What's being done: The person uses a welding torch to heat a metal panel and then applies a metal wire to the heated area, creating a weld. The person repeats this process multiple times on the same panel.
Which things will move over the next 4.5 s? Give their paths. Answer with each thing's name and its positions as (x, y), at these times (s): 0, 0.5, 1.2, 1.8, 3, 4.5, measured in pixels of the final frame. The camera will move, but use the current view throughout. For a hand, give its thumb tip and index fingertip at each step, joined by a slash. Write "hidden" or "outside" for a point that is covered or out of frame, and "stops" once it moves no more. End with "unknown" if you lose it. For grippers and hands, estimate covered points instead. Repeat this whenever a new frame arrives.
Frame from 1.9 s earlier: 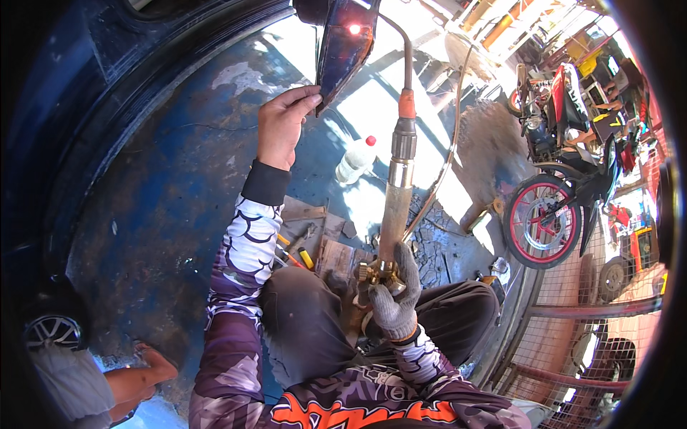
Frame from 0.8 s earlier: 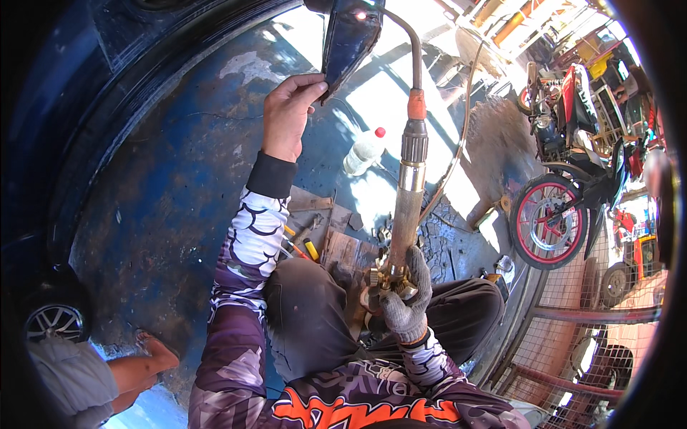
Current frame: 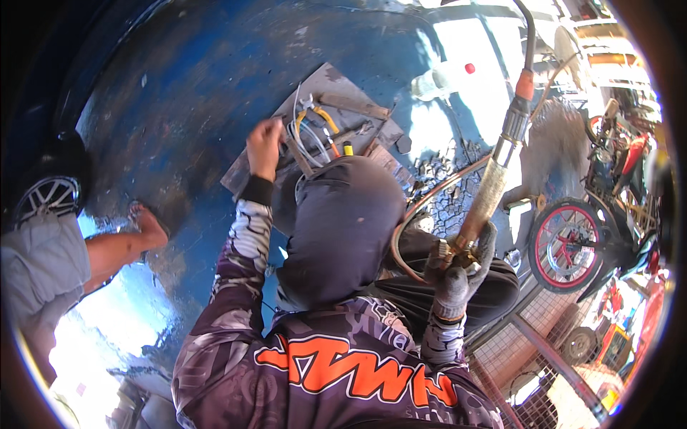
gas welding torch with orange collar: (502, 153) (474, 136) (534, 146) (534, 97) (595, 240) (596, 263)
looped silver filler wire: (311, 137) (318, 136) (322, 45) outside (370, 81) (359, 136)
left hand: (283, 124)/(284, 124) (312, 130)/(298, 130) outside outside (379, 14)/(386, 17) (336, 81)/(373, 102)
right hand: (454, 273)/(475, 222) (441, 262)/(464, 210) (475, 276)/(504, 216) (487, 217)/(519, 164) (548, 303)/(559, 268) (554, 311)/(566, 281)

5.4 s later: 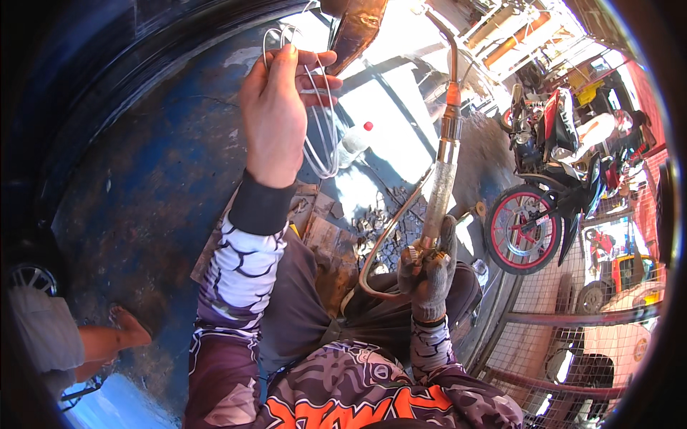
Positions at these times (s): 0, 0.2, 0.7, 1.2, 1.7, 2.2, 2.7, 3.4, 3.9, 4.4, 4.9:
gas welding torch with orange collar: (448, 156) (443, 148) (441, 144) (422, 139) (412, 141) (418, 134) (411, 131) (391, 122) stops
looped silver filler wire: (311, 102) (316, 121) (314, 125) (310, 120) (302, 124) (304, 124) (308, 120) (313, 117) stops
left hand: (288, 52)/(313, 60) (293, 72)/(317, 80) (296, 75)/(316, 86) (293, 72)/(311, 87) (288, 80)/(304, 94) (289, 82)/(304, 95) (293, 79)/(307, 91) (299, 74)/(313, 87) stops
right hand: (439, 265)/(447, 219) (407, 265)/(432, 217) (426, 265)/(437, 215) (396, 248)/(418, 207) (399, 249)/(416, 209) (406, 247)/(423, 203) (402, 242)/(416, 199) (391, 216)/(403, 179) stops

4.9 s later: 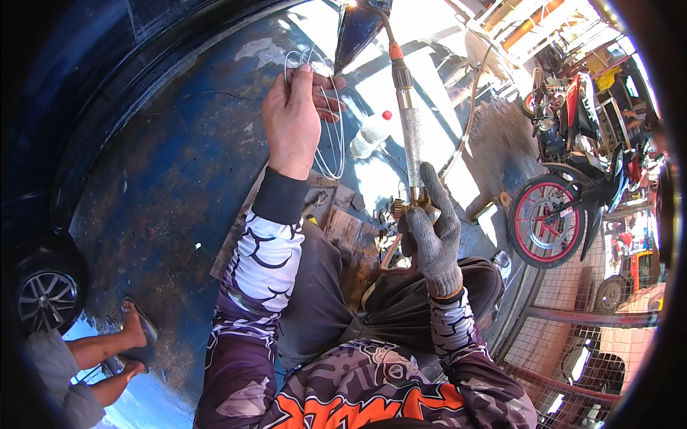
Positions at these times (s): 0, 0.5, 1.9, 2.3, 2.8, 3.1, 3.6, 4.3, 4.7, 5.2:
gas welding torch with orange collar: (407, 109) (446, 93) (442, 100) stops
right hand: (411, 212)/(422, 171) (462, 214)/(476, 165) (463, 211)/(475, 165) (462, 206)/(477, 158) (462, 208)/(475, 159) stops

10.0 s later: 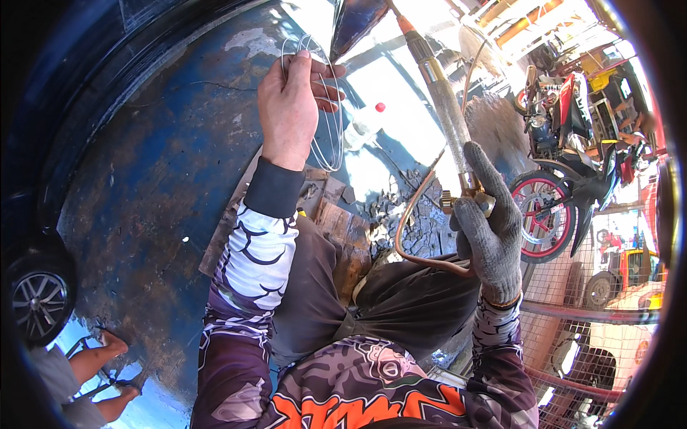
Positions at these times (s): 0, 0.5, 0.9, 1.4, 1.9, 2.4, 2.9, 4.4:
gas welding torch with orange collar: (439, 89) (440, 89) (439, 89) (440, 91) (438, 89) (438, 91) (439, 89) (447, 110)
looped silver filler wire: (322, 102) (319, 102) (322, 103) (323, 102) (323, 101) (323, 101) (323, 103) (305, 119)
left hand: (301, 54)/(320, 68) (295, 54)/(315, 66) (301, 54)/(320, 68) (301, 54)/(320, 68) (300, 53)/(320, 66) (302, 53)/(321, 66) (299, 56)/(318, 67) (284, 73)/(302, 86)
right hand: (462, 203)/(472, 155) (460, 203)/(470, 156) (460, 205)/(470, 158) (460, 205)/(471, 157) (458, 206)/(466, 159) (458, 207)/(466, 161) (456, 208)/(466, 160) (457, 223)/(458, 181)

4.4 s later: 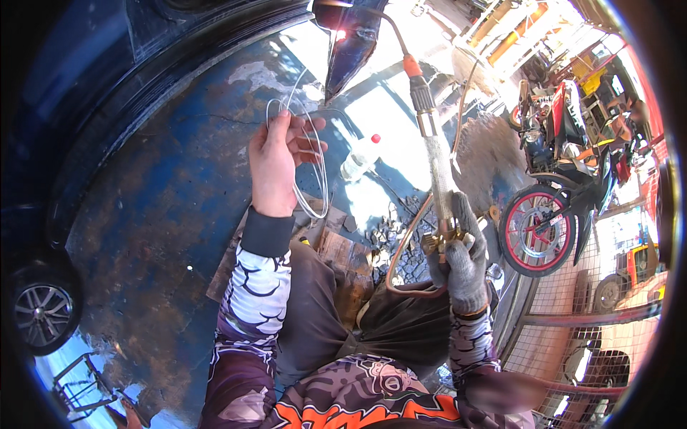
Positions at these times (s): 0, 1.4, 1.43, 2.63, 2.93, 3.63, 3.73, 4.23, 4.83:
gas welding torch with orange collar: (432, 139) (487, 170) (484, 167) (505, 127) (516, 126) (511, 114) (504, 111) (498, 108) (493, 104)
looped silver filler wire: (304, 157) (320, 201) (323, 197) (361, 149) (364, 151) (370, 151) stops
left hand: (284, 115)/(300, 126) (315, 171)/(331, 151) (305, 168)/(323, 150) (332, 131)/(357, 143) (336, 131)/(358, 144) (343, 134)/(364, 145) (342, 133)/(364, 144) (343, 133)/(364, 146) (347, 129)/(367, 140)
right hand: (445, 243)/(447, 205) (487, 286)/(493, 236) (486, 286)/(494, 234) (549, 287)/(549, 214) (554, 284)/(562, 213) (557, 253)/(563, 191) (552, 250)/(558, 189) (550, 242)/(553, 185) (538, 243)/(537, 171)

